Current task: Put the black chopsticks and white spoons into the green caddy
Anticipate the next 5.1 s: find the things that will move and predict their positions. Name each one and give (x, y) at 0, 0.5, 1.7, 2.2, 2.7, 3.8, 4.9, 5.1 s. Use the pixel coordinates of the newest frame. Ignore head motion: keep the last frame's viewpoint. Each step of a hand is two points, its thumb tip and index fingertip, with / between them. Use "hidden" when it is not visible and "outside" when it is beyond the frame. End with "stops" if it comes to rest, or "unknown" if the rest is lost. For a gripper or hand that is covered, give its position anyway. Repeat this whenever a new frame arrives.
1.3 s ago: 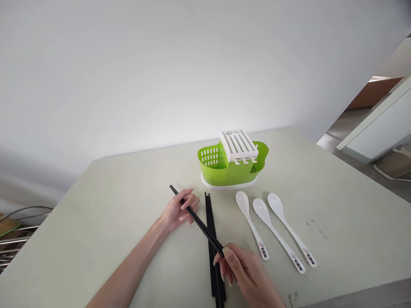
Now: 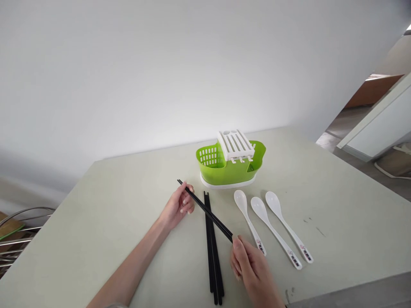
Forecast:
pair of black chopsticks: (207, 211) (206, 212) (189, 141) (203, 143) stops
left hand: (188, 182)/(192, 193) (185, 181)/(190, 185) (160, 118)/(168, 130) (190, 123)/(192, 134) (190, 124)/(192, 135) (198, 132)/(196, 139) (201, 188)/(197, 183) (205, 201)/(202, 194)
right hand: (233, 242)/(239, 267) (229, 242)/(237, 266) (222, 246)/(231, 271) (220, 246)/(231, 268) stops

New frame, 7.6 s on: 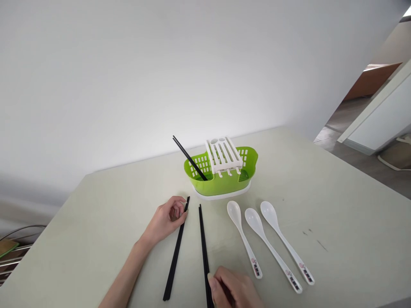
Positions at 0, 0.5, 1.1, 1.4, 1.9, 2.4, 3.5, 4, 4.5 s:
pair of black chopsticks: (177, 246) (177, 244) (158, 210) (158, 208) (140, 206) (113, 208) (185, 237) stops
left hand: (186, 213)/(186, 204) (184, 212)/(182, 206) (176, 205)/(176, 205) (173, 203)/(174, 202) (149, 195)/(143, 199) (96, 201)/(120, 197) (181, 204)/(175, 226) (187, 210)/(187, 233) (186, 210)/(189, 231)

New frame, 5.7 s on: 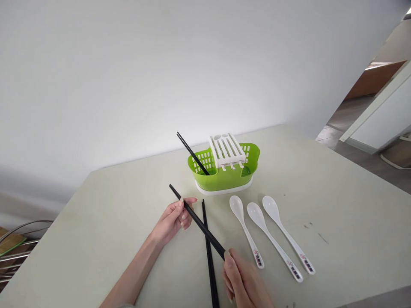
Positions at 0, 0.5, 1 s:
pair of black chopsticks: (198, 222) (199, 223) (190, 211)
left hand: (183, 201)/(195, 202) (182, 195)/(189, 201) (172, 189)/(177, 193)

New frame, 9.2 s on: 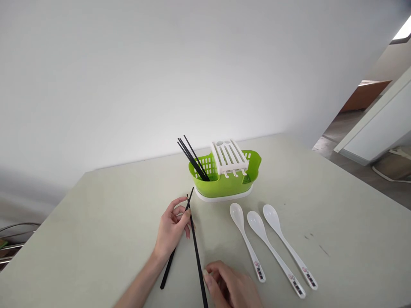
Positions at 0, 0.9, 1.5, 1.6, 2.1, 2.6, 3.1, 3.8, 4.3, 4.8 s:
pair of black chopsticks: (186, 242) (190, 236) (199, 240) (198, 241) (197, 240) (198, 238) (195, 237) (189, 228) stops
left hand: (192, 208)/(188, 199) (183, 201)/(186, 198) (191, 207)/(194, 205) (191, 207)/(195, 206) (192, 210)/(195, 206) (193, 211)/(196, 208) (193, 210)/(194, 208) (180, 204)/(181, 200) stops

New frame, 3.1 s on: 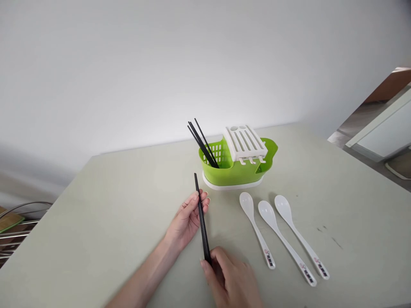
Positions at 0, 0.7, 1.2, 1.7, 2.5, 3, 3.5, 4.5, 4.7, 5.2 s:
pair of black chopsticks: (202, 222) (196, 213) (196, 215) (195, 215) (197, 219) (197, 220) (173, 173) (195, 141) (197, 144) (198, 146)
left hand: (200, 196)/(201, 194) (187, 189)/(188, 185) (188, 188)/(189, 184) (187, 188)/(187, 186) (189, 190)/(190, 187) (193, 188)/(194, 193) (154, 149)/(156, 157) (191, 123)/(187, 133) (195, 129)/(190, 138) (186, 138)/(189, 149)
right hand: (205, 260)/(209, 271) (213, 255)/(209, 262) (212, 256)/(211, 268) (210, 256)/(211, 272) (206, 259)/(211, 275) (207, 259)/(211, 275) (209, 261)/(205, 255) (211, 264)/(205, 258) (212, 264)/(205, 259) (211, 266)/(205, 261)

